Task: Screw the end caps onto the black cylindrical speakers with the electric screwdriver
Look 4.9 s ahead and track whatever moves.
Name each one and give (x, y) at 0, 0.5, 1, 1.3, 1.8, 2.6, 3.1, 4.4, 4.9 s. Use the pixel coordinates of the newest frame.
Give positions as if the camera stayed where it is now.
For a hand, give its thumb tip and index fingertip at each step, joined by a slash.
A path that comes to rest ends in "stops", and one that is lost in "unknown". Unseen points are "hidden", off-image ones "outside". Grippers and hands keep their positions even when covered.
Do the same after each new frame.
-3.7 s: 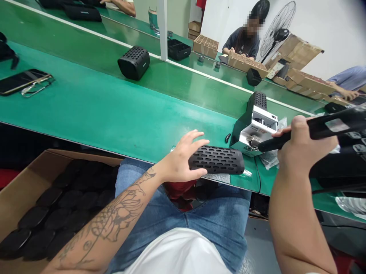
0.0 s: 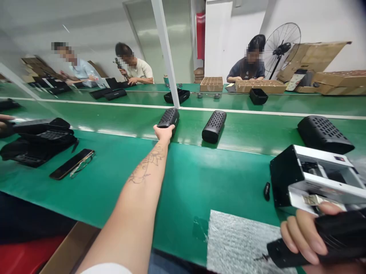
black cylindrical speaker: (168, 119) (223, 202) outside outside outside outside outside outside outside
left hand: (175, 125)/(159, 124) (198, 221)/(191, 180) outside/(221, 220) outside/(221, 221) outside/(221, 223) outside/(218, 225) outside/(222, 230) outside/(225, 238) outside/(226, 230)

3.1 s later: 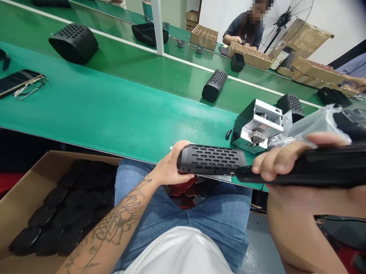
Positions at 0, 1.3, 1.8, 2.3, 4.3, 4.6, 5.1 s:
black electric screwdriver: (309, 169) (296, 150) (306, 126) (253, 158) (315, 120) (340, 141) (326, 172)
black cylindrical speaker: (212, 161) (212, 161) (214, 160) (204, 160) (210, 170) (210, 161) (208, 157)
left hand: (191, 175)/(191, 144) (193, 177)/(192, 145) (194, 177)/(193, 143) (195, 177)/(193, 144) (216, 201)/(239, 197) (220, 179)/(231, 155) (220, 175)/(228, 151)

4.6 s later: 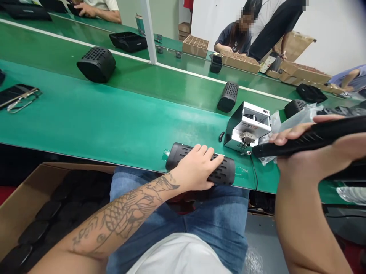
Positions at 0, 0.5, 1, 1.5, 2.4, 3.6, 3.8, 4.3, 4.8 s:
black electric screwdriver: (312, 138) (292, 167) (286, 164) (295, 139) (283, 166) (243, 150) (258, 148) (287, 122) (260, 155)
left hand: (212, 181)/(222, 157) (213, 177)/(219, 153) (213, 177)/(219, 153) (214, 176)/(218, 152) (201, 176)/(208, 147) (199, 174)/(206, 147) (199, 174)/(206, 148) (207, 177)/(210, 147) (186, 178)/(185, 143)
right hand: outside/(317, 122) (346, 192)/(272, 156) (304, 187)/(261, 161) (357, 134)/(289, 126) outside/(291, 145) (239, 172)/(217, 151) (304, 139)/(248, 130) (314, 117)/(284, 117) unknown

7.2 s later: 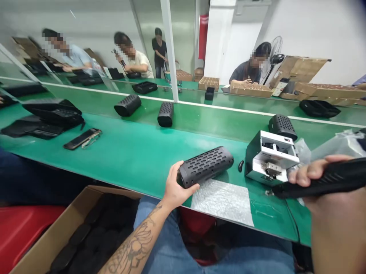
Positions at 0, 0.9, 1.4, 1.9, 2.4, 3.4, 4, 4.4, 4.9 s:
black electric screwdriver: (326, 180) (226, 181) (228, 176) (312, 187) (365, 228) (343, 219) (339, 163) (338, 173) (288, 215)
black cylindrical speaker: (205, 167) (222, 139) stops
black cylindrical speaker: (166, 114) (166, 114) (172, 114) (216, 182) (223, 198) stops
left hand: (195, 184)/(182, 162) (193, 120)/(181, 111) (175, 119)/(161, 117) (196, 202)/(193, 169) (201, 214)/(203, 180) (201, 214)/(203, 180) (204, 216)/(202, 180) (207, 216)/(203, 180) (208, 217)/(204, 181)
right hand: outside/(335, 159) (230, 159)/(218, 165) (236, 157)/(222, 161) (333, 187)/(289, 178) unknown

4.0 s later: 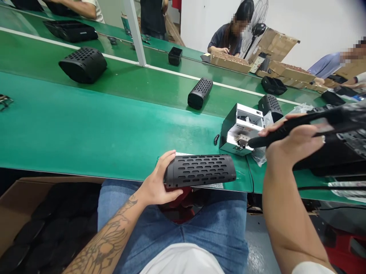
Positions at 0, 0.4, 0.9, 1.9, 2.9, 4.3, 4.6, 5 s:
black electric screwdriver: (303, 127) (301, 135) (264, 179) (257, 173) (269, 176) (199, 187) (289, 117) (288, 124)
black cylindrical speaker: (200, 170) (201, 170) (198, 171) (198, 171) (200, 171) (187, 175) (199, 177) (204, 174)
left hand: (179, 189)/(176, 156) (182, 188)/(177, 156) (183, 189)/(177, 157) (184, 190)/(177, 157) (184, 189)/(176, 157) (185, 192)/(173, 162) (192, 237)/(186, 221) (206, 210)/(226, 203)
right hand: (333, 126)/(289, 122) (335, 129)/(293, 125) (301, 219)/(240, 163) (272, 195)/(235, 166) unknown

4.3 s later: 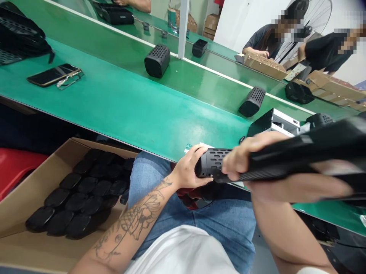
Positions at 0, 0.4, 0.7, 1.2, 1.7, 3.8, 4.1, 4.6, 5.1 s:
black electric screwdriver: (292, 156) (347, 126) (339, 135) outside (347, 166) (341, 169) (333, 156) (312, 152) (301, 156)
black cylindrical speaker: (217, 163) (224, 168) (231, 166) (214, 154) (214, 156) (223, 159) stops
left hand: (211, 178)/(207, 149) (208, 219)/(212, 201) (228, 198)/(250, 197) (232, 173)/(234, 144) (232, 173)/(235, 145) (222, 174)/(231, 146) (222, 174)/(230, 147) (222, 172)/(228, 147) (225, 172)/(228, 147)
right hand: (358, 189)/(260, 147) outside/(340, 119) outside/(328, 130) outside/(364, 165) outside/(310, 156) outside/(342, 152) (364, 180)/(287, 145) (324, 178)/(272, 148) (311, 184)/(260, 153)

